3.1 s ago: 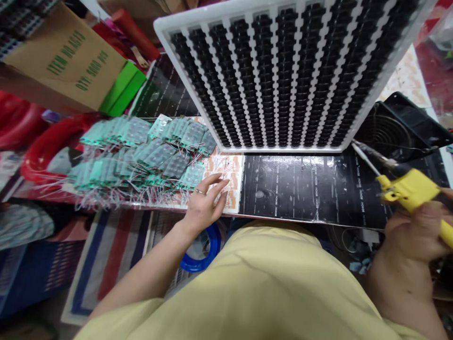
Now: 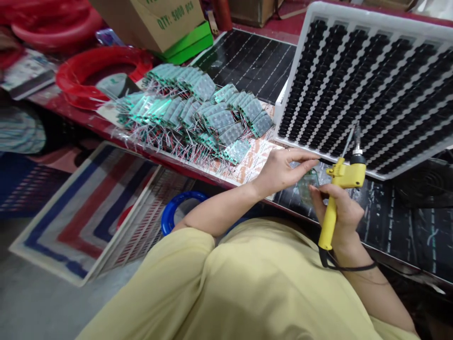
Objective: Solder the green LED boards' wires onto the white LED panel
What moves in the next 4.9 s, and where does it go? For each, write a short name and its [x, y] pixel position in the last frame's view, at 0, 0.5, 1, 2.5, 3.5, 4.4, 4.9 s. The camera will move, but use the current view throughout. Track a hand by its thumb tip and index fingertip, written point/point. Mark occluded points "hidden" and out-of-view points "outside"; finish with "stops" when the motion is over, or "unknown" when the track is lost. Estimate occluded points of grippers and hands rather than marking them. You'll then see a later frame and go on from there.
yellow soldering gun: [345, 177] [341, 178] [395, 173] [309, 147] [323, 148] [320, 149] [305, 146]
green LED board with wires: [308, 186] [306, 188] [270, 174] [270, 163] stops
left hand: [324, 164]/[319, 160] [317, 162]/[315, 165] [283, 148]/[281, 148] [280, 144]/[279, 144] stops
right hand: [312, 188]/[320, 190] [308, 189]/[314, 191] [385, 190]/[424, 163] [308, 159]/[316, 154] [320, 162]/[330, 153] [318, 162]/[331, 143] [303, 155]/[311, 156]

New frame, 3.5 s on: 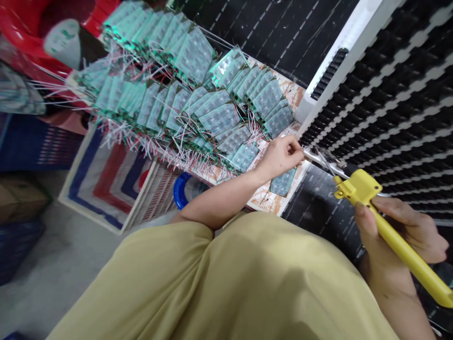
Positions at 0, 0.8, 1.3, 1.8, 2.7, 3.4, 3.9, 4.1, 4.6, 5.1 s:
yellow soldering gun: [361, 190] [357, 192] [337, 181] [355, 193] [394, 218] [403, 234] outside outside outside outside
green LED board with wires: [279, 122] [279, 122] [279, 122] [279, 122] [279, 122] [285, 122] [334, 221] [373, 242] [374, 248] [374, 247]
left hand: [300, 154]/[299, 155] [301, 152]/[299, 156] [299, 151]/[299, 155] [298, 152]/[299, 155] [265, 124]/[264, 124] [276, 135]/[270, 129] [337, 215]/[327, 210] [379, 241]/[377, 214] [399, 227]/[366, 213] [359, 212]/[352, 197]
right hand: [349, 204]/[370, 206] [347, 206]/[378, 195] [330, 195]/[340, 198] unknown

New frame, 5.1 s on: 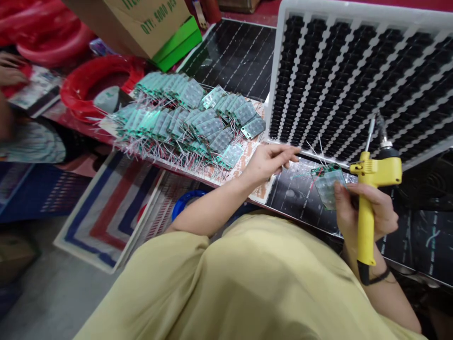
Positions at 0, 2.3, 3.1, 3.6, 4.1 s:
yellow soldering gun: [376, 172] [325, 159] [324, 160] [323, 161] [317, 160]
green LED board with wires: [329, 187] [278, 172] stops
left hand: [302, 155]/[305, 155] [281, 148]/[283, 150] stops
right hand: [332, 187]/[346, 189] [321, 172]/[329, 167] unknown

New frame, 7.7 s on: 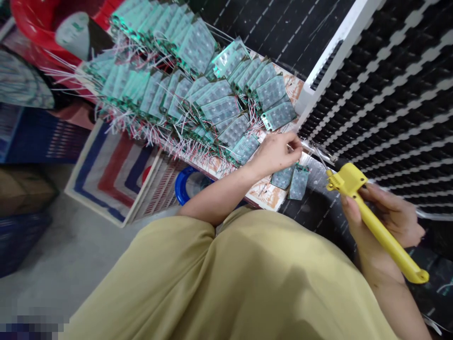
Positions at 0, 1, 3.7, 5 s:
yellow soldering gun: hidden [341, 175] outside outside
green LED board with wires: [279, 116] [279, 116] [339, 213] [367, 229]
left hand: [296, 151]/[299, 152] [297, 146]/[300, 148] [342, 214]/[342, 211] [389, 217]/[360, 205]

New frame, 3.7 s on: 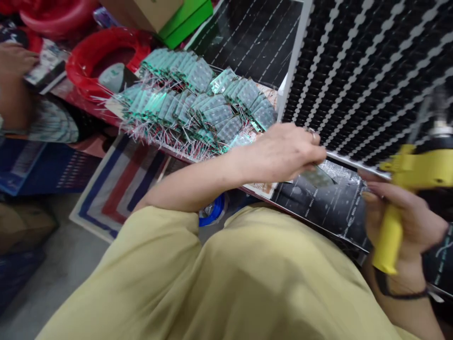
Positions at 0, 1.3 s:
yellow soldering gun: [418, 172] [399, 182]
green LED board with wires: [316, 176] [342, 185]
left hand: [314, 169]/[315, 168] [336, 151]/[328, 162]
right hand: [353, 192]/[361, 185] [348, 191]/[361, 195]

